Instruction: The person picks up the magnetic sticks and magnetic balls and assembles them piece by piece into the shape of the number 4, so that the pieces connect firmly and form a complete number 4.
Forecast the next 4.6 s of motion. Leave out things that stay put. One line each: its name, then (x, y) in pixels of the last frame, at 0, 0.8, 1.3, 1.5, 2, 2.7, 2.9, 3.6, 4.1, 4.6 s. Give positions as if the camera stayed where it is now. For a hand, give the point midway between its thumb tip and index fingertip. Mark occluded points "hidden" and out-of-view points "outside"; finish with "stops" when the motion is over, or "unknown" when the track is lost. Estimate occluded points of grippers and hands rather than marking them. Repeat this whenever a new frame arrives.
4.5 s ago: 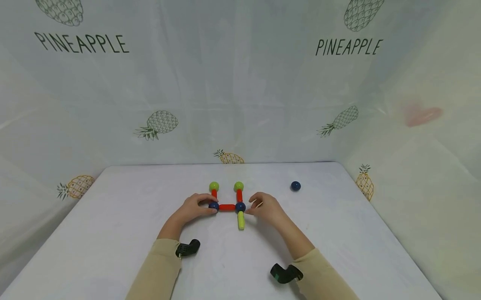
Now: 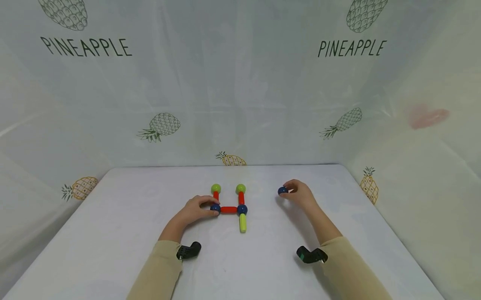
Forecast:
blue magnetic ball: (283, 192) (267, 203) (262, 214) (259, 217) (255, 223) (250, 230) (247, 233) (244, 236) stops
right hand: (284, 192) (267, 206) (260, 217) (256, 221) (252, 228) (245, 237) (243, 239) stops

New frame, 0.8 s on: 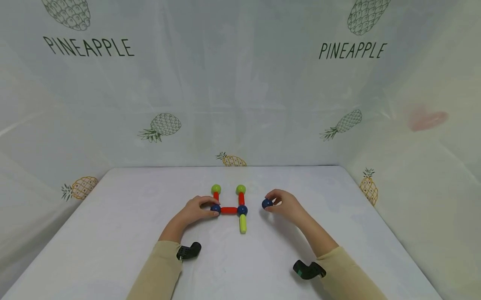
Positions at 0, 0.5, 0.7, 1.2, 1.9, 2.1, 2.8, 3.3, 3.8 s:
blue magnetic ball: (268, 204) (262, 214) (259, 218) (256, 224) (250, 231) (248, 233) (245, 237) stops
right hand: (267, 207) (260, 218) (257, 222) (252, 229) (245, 237) (243, 239) stops

